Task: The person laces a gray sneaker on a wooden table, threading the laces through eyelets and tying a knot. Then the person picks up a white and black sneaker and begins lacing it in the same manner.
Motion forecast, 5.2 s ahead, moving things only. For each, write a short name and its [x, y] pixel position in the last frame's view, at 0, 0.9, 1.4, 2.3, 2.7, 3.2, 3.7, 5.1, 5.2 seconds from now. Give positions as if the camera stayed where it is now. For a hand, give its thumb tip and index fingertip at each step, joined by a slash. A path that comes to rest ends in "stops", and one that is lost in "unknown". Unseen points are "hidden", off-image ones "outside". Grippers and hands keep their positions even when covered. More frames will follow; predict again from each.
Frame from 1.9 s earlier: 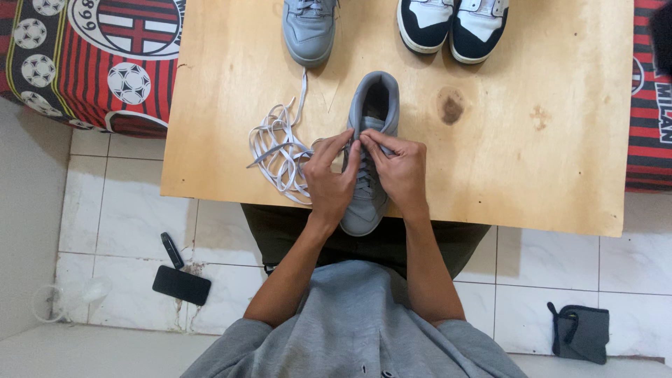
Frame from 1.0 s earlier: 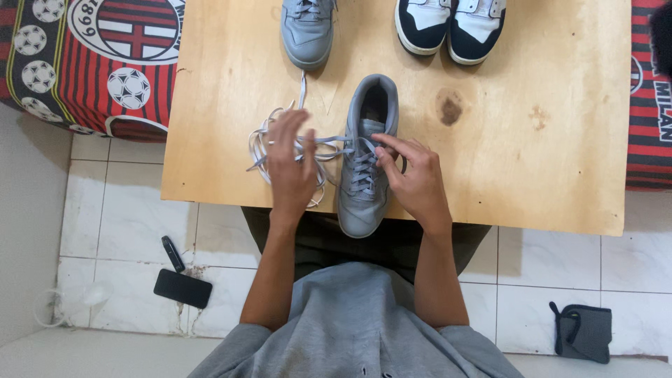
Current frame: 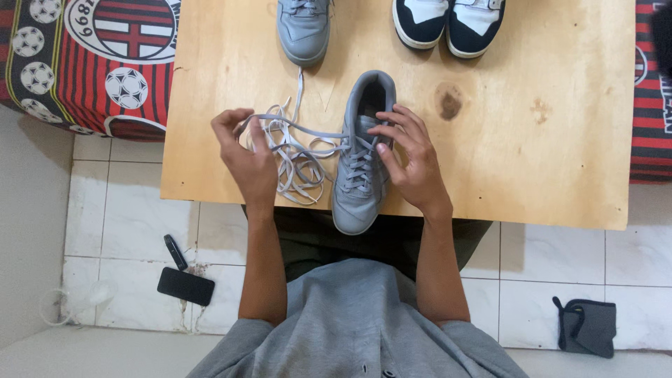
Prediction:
gray shoelace: [331, 142] [355, 155] [352, 158] [388, 159] [383, 178] [370, 166] [367, 158] [376, 162] [376, 162]
left hand: [254, 118]/[246, 113] [352, 165]/[342, 149] [344, 173]/[346, 154] [366, 163]/[372, 153] [359, 200]/[359, 195] [293, 197]/[297, 191] [364, 169]/[369, 159] [378, 140]/[383, 136] [381, 141]/[384, 129]
right hand: [380, 147]/[373, 134] [373, 162]/[372, 150] [363, 161]/[361, 148] [460, 161]/[473, 151] [448, 145]/[447, 145] [499, 134]/[482, 138] [360, 168]/[363, 162] [396, 142]/[397, 126] [396, 144]/[398, 130]

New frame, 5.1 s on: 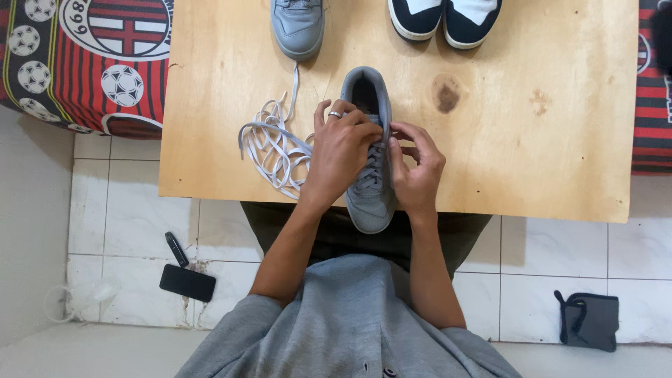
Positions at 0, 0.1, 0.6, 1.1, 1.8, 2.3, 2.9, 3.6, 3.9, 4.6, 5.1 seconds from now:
gray shoelace: [372, 158] [372, 158] [368, 156] [373, 150] [370, 147] [381, 136] [369, 149] [372, 147] [375, 147] [382, 172] [372, 164]
left hand: [373, 135]/[379, 131] [377, 136]/[379, 124] [372, 137]/[376, 119] [373, 145]/[375, 125] [369, 146]/[370, 126] [358, 146]/[369, 120] [350, 152]/[362, 114] [346, 153]/[340, 152] [350, 159]/[347, 162] [386, 181]/[391, 150] [366, 158]/[372, 143]
right hand: [392, 137]/[392, 121] [392, 139]/[394, 124] [388, 137]/[388, 132] [410, 126]/[402, 121] [401, 129]/[407, 122] [486, 115]/[482, 115] [390, 138]/[394, 138] [445, 133]/[442, 140] [449, 152]/[445, 140] [388, 175]/[394, 163] [376, 161]/[376, 136]

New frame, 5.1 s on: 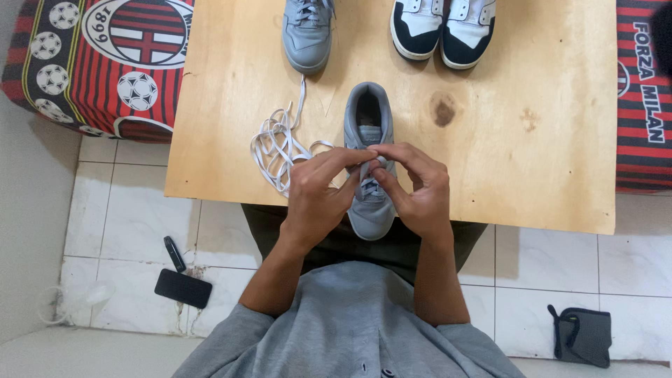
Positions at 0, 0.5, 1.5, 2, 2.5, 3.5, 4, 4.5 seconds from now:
gray shoelace: [370, 171] [367, 170] [376, 159] [370, 159] [367, 155] [368, 158] [375, 141] [373, 145]
left hand: [364, 166]/[369, 152] [369, 161]/[362, 152] [335, 150]/[334, 150] [271, 163]/[282, 145] [352, 145]/[349, 134] [341, 126]/[349, 130] [373, 138]/[376, 131] [376, 146]/[372, 128]
right hand: [373, 169]/[373, 146] [380, 166]/[371, 155] [443, 160]/[436, 160] [414, 154]/[418, 136] [380, 155]/[388, 155] [420, 123]/[408, 131] [384, 129]/[384, 121] [387, 142]/[379, 133]

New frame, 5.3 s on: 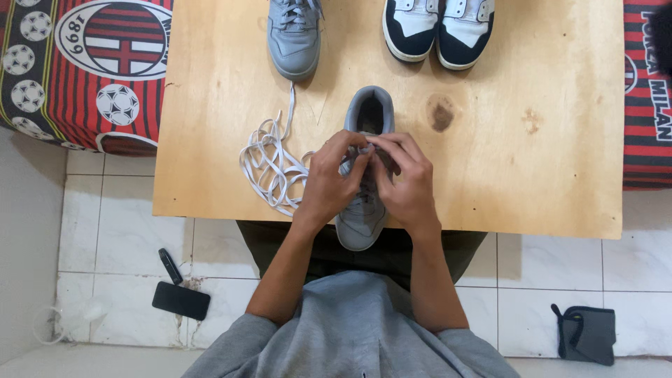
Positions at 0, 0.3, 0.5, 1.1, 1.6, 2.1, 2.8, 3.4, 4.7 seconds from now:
gray sneaker: [364, 168] [364, 168] [364, 168] [364, 168] [364, 168] [364, 168] [381, 135] [378, 123] [439, 182]
gray shoelace: [366, 154] [365, 156] [366, 155] [365, 151] [362, 155] [363, 154] [374, 133] [371, 107] [445, 181]
white and black sneaker: [410, 21] [410, 21] [410, 21] [410, 21] [410, 21] [410, 21] [410, 21] [410, 21] [430, 79]
left hand: [369, 153]/[363, 143] [369, 150]/[364, 139] [374, 146]/[365, 141] [360, 139]/[358, 139] [320, 136]/[318, 139] [315, 133]/[313, 138] [369, 168]/[345, 131] [362, 134]/[342, 97] [394, 126]/[381, 93]
right hand: [375, 157]/[372, 139] [377, 160]/[371, 149] [371, 166]/[372, 152] [378, 146]/[375, 131] [418, 155]/[407, 151] [421, 153]/[411, 161] [382, 173]/[404, 134] [372, 137]/[390, 97] [389, 119]/[410, 76]

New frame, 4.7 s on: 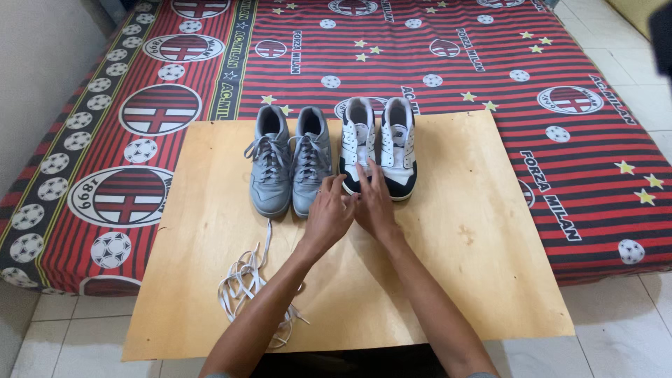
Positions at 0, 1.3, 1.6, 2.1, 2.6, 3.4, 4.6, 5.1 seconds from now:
white and black sneaker: [358, 147] [371, 214] [366, 236] [348, 239] [342, 235] [343, 228] [343, 223] [343, 223]
white shoelace: [247, 291] [247, 291] [247, 291] [247, 291] [247, 291] [270, 249] [291, 223] [282, 211]
left hand: [353, 199]/[340, 176] [362, 260]/[358, 242] [352, 285]/[352, 266] [336, 292]/[336, 271] [334, 283]/[330, 266] [321, 251]/[318, 250] [291, 227]/[296, 221] [175, 224]/[180, 217]
right hand: [348, 193]/[357, 161] [371, 278]/[372, 250] [381, 278]/[400, 246] [359, 283]/[369, 246] [352, 274]/[362, 239] [367, 272]/[367, 252] [352, 239]/[346, 241] [451, 198]/[444, 200]

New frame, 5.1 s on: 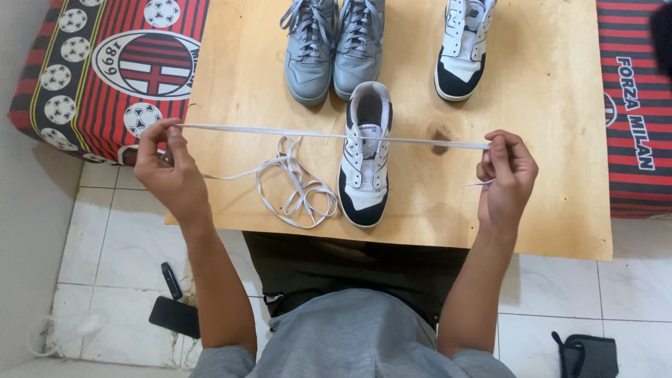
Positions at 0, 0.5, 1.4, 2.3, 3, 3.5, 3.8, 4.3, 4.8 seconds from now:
white and black sneaker: [365, 154] [365, 154] [370, 164] stops
white shoelace: [299, 147] [281, 160] stops
left hand: [169, 131]/[175, 124] [356, 171]/[362, 153] [342, 181]/[338, 185] [352, 193]/[350, 185] [352, 196]/[351, 193] [353, 198]/[355, 193] [353, 199]/[353, 195] [354, 200]/[355, 197] [349, 200]/[349, 196]
right hand: [497, 137]/[487, 138] [364, 179]/[368, 173] [375, 182]/[394, 155] [363, 194]/[371, 174] [365, 192]/[374, 175] [369, 190]/[371, 174] stops

